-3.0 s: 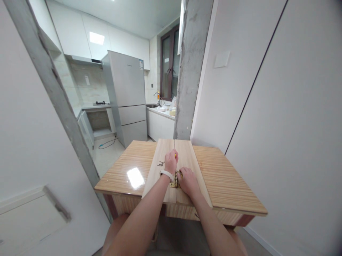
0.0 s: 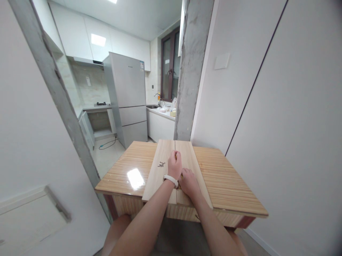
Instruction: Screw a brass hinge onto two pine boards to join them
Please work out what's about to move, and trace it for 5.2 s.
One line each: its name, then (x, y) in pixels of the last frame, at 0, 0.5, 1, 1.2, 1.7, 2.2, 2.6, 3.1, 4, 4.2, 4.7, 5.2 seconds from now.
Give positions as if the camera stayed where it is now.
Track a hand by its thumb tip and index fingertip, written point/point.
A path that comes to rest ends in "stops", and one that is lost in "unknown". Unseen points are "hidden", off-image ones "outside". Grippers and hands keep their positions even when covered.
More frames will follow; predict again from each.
left hand: (178, 153)/(181, 157) (174, 153)/(178, 158) (175, 153)/(176, 159) (176, 154)/(179, 160) (171, 152)/(175, 156) (176, 155)/(178, 161) (178, 155)/(179, 160) (170, 152)/(173, 155) (174, 153)/(176, 159) (173, 151)/(175, 156) (172, 152)/(176, 158) (176, 154)/(178, 160)

